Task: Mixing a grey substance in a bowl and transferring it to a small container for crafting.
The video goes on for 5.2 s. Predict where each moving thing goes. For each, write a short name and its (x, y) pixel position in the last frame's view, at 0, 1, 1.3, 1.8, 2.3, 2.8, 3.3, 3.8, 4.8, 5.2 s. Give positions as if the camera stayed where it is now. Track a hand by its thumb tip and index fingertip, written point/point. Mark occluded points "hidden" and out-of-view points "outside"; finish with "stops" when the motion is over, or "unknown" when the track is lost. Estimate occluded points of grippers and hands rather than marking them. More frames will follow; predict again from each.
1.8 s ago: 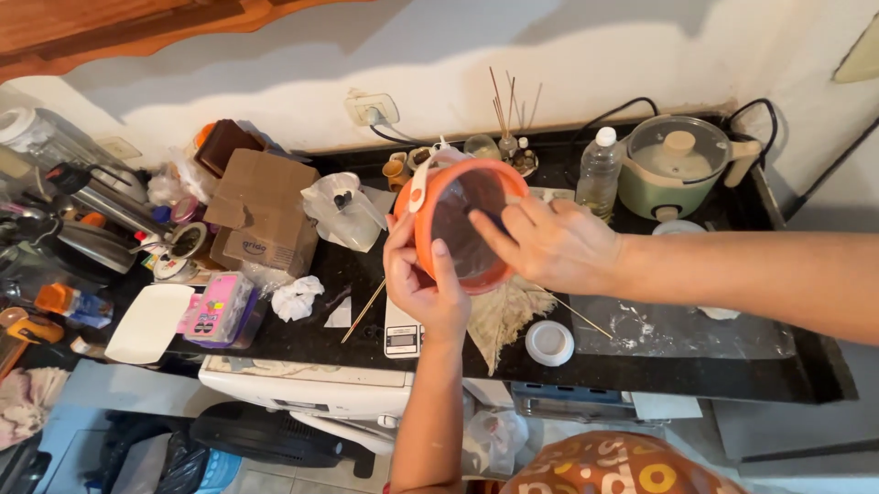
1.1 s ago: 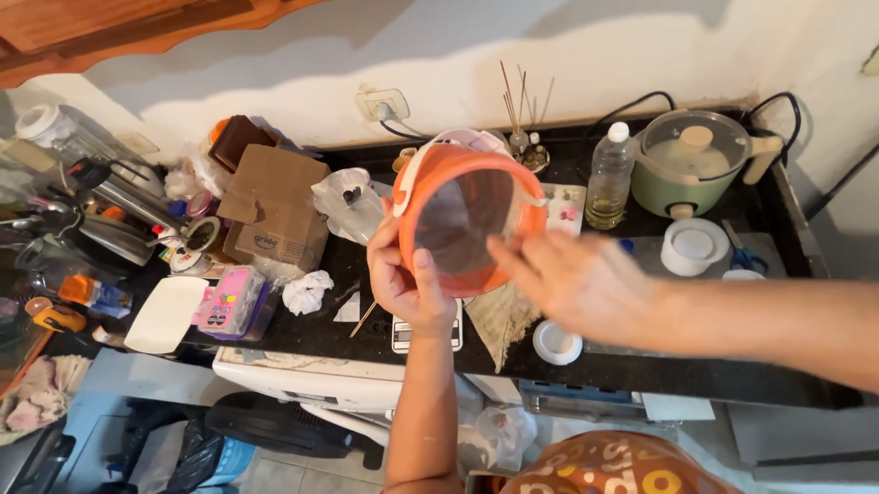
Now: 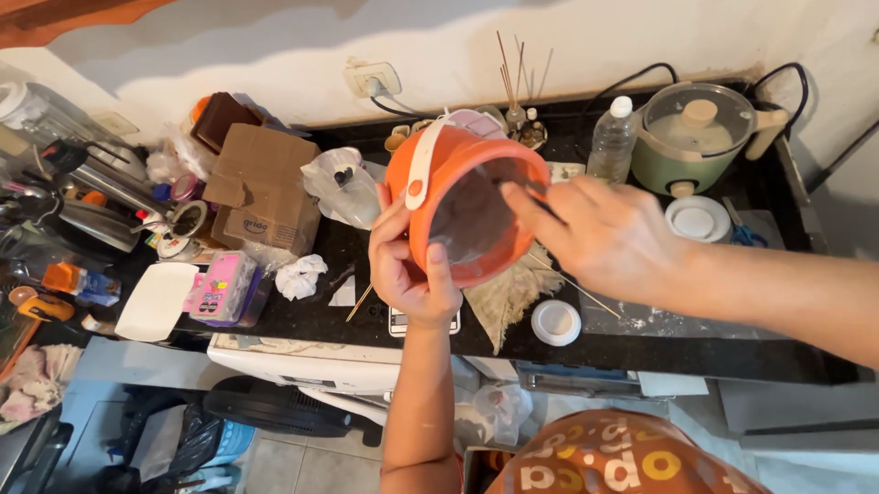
orange plastic bucket: (467, 206) (491, 222) (483, 241) (488, 259) (491, 262) (496, 262) (500, 256) stops
blue-handled spoon: (529, 196) (529, 224) (551, 231) (618, 293) (597, 338) (629, 308) (526, 259) stops
left hand: (439, 244)/(432, 257) (475, 233)/(465, 252) (443, 244)/(446, 266) (453, 254)/(455, 277) (455, 257)/(457, 278) (460, 257)/(463, 277) (465, 259)/(471, 275) (581, 347)/(524, 305) (573, 336)/(525, 309) (573, 336)/(526, 309)
right hand: (542, 218)/(514, 194) (547, 205)/(540, 214) (595, 216)/(584, 220) (658, 278)/(648, 280) (600, 347)/(599, 341) (661, 297)/(652, 304) (536, 242)/(529, 245) (599, 291)/(589, 269) (575, 295)/(559, 285) (574, 291)/(563, 285)

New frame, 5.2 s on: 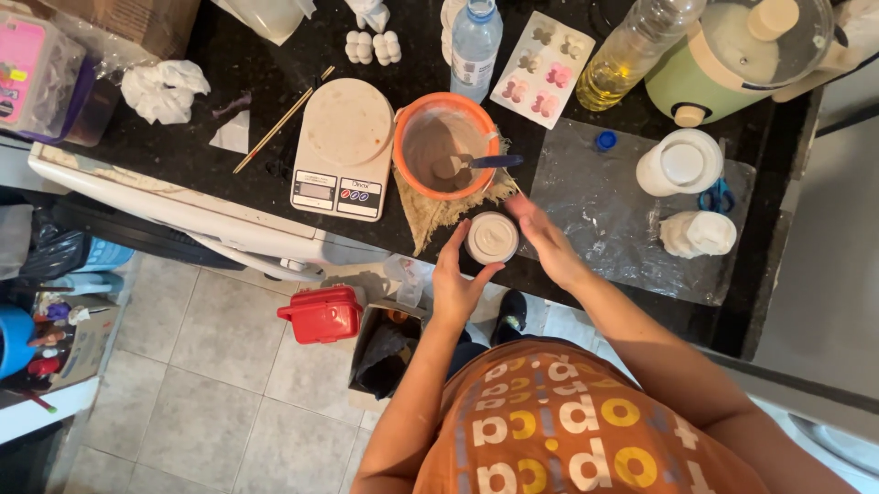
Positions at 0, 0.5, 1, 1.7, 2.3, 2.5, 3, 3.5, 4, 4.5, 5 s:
left hand: (503, 266)/(460, 223) (503, 268)/(465, 228) (503, 270)/(452, 220) (499, 267)/(454, 222) (481, 282)/(463, 251) (490, 275)/(447, 234) (489, 269)/(458, 236) (490, 269)/(457, 236) (492, 268)/(458, 235) (494, 274)/(444, 232) (488, 269)/(467, 240)
right hand: (522, 218)/(510, 203) (523, 237)/(516, 220) (524, 239)/(534, 194) (521, 236)/(530, 210) (517, 224)/(504, 213) (519, 213)/(514, 194) (523, 224)/(509, 206) (523, 218)/(510, 200) (549, 238)/(533, 229) (529, 235)/(523, 212) (519, 238)/(510, 225)

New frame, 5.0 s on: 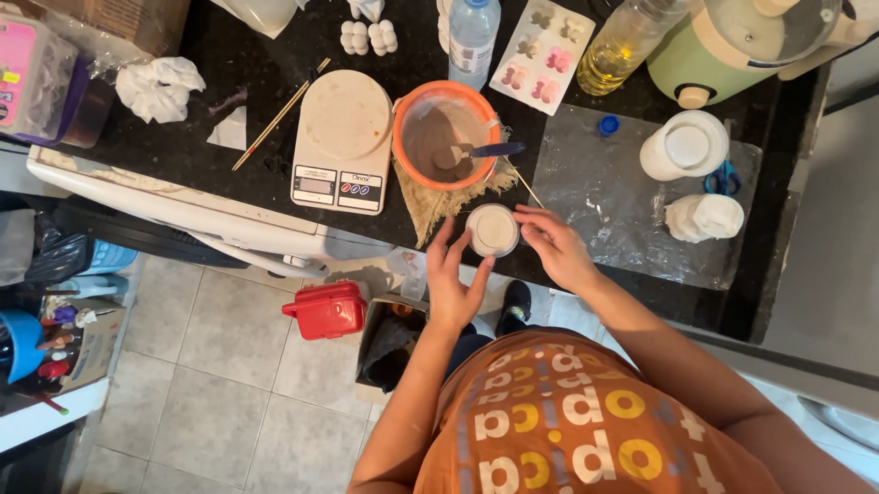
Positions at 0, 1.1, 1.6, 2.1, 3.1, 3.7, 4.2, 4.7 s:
thin wooden skewer: (526, 187) (526, 187) (528, 186) (553, 188) (539, 250) stops
left hand: (492, 259)/(469, 231) (487, 273)/(456, 226) (505, 257)/(451, 213) (495, 259)/(473, 197) (485, 239)/(480, 215) (477, 215)/(486, 207) stops
right hand: (522, 227)/(513, 214) (519, 248)/(534, 199) (537, 200)/(541, 193) (570, 228)/(576, 224) (577, 299)/(572, 290) (570, 296)/(565, 287) (566, 294)/(562, 287) (563, 289)/(557, 282)

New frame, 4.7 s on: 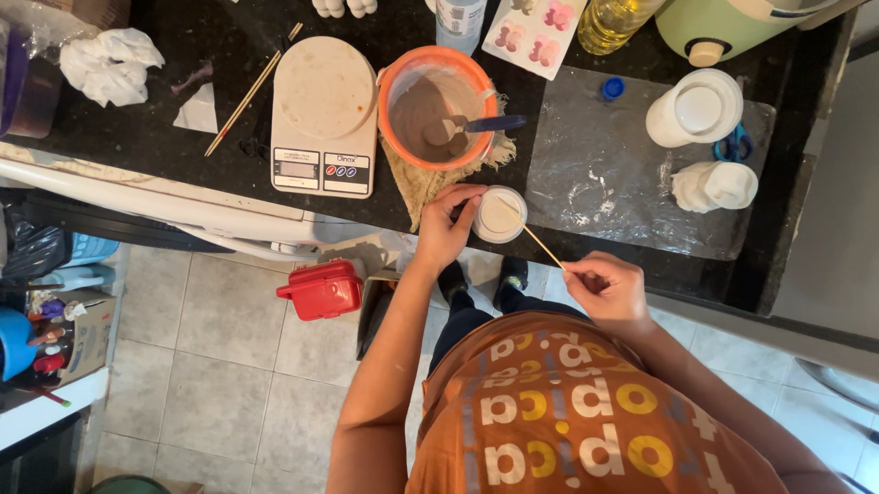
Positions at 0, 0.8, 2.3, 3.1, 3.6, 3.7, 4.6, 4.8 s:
thin wooden skewer: (543, 246) (543, 238) (538, 229) (524, 218) (525, 219) (523, 221) stops
right hand: (568, 272)/(562, 265) (572, 267)/(565, 260) (552, 245)/(543, 223) (535, 228)/(530, 223) (536, 227)/(531, 222) (530, 229)/(525, 224) (529, 230)/(525, 226) (537, 235)/(534, 231)

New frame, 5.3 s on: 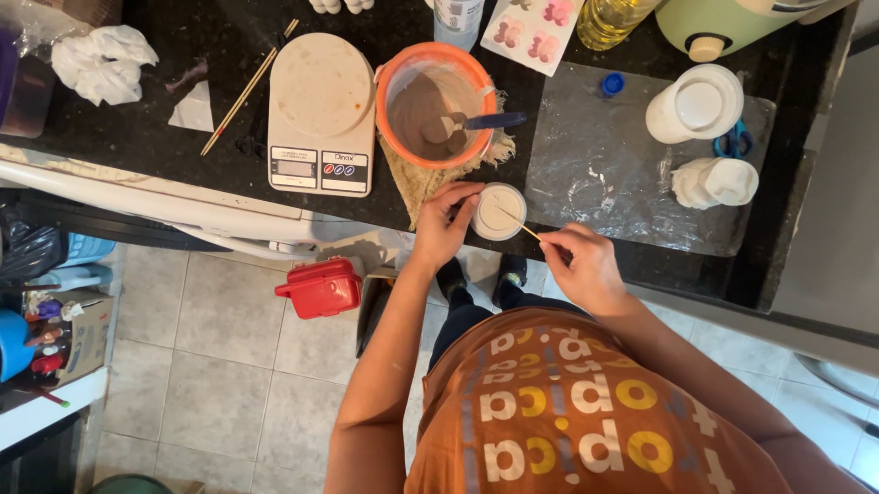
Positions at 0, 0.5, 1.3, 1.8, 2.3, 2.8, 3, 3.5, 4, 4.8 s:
thin wooden skewer: (532, 232) (532, 231) (524, 147) (560, 166) stops
left hand: (473, 195)/(481, 184) (473, 194)/(481, 183) (492, 250)/(450, 190) (507, 244)/(470, 193) (506, 244)/(470, 194) (506, 243)/(469, 193) (499, 242)/(467, 191) (503, 236)/(465, 189) stops
right hand: (546, 241)/(541, 236) (546, 240)/(541, 236) (524, 142)/(524, 120) (527, 193)/(515, 157) (523, 177)/(508, 150) (514, 181)/(491, 172) (528, 171)/(504, 163) (549, 164)/(513, 162) (538, 161)/(508, 157) (526, 182)/(504, 167)

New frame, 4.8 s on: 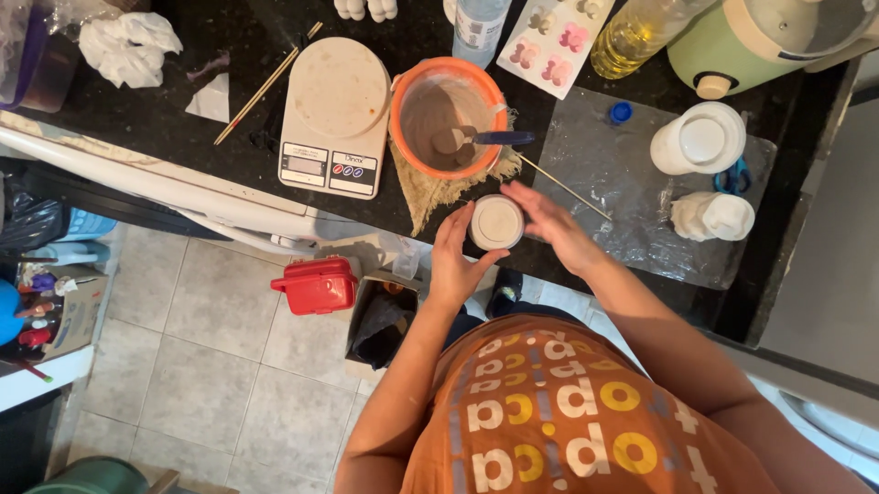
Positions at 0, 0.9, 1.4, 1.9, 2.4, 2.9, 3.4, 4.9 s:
thin wooden skewer: (564, 187) (564, 187) (564, 187) (564, 187) (564, 187) (549, 176) (543, 176) (561, 253)
left hand: (506, 251)/(469, 201) (508, 251)/(470, 200) (507, 250)/(469, 199) (508, 251)/(470, 200) (518, 254)/(471, 209) (462, 208)/(464, 203) (453, 213)/(455, 207) (479, 212)/(480, 211)
right hand: (531, 201)/(510, 184) (540, 201)/(522, 176) (539, 204)/(520, 181) (536, 206)/(517, 199) (525, 199)/(510, 184) (541, 183)/(546, 171) (534, 178)/(544, 174) (544, 242)/(538, 241)

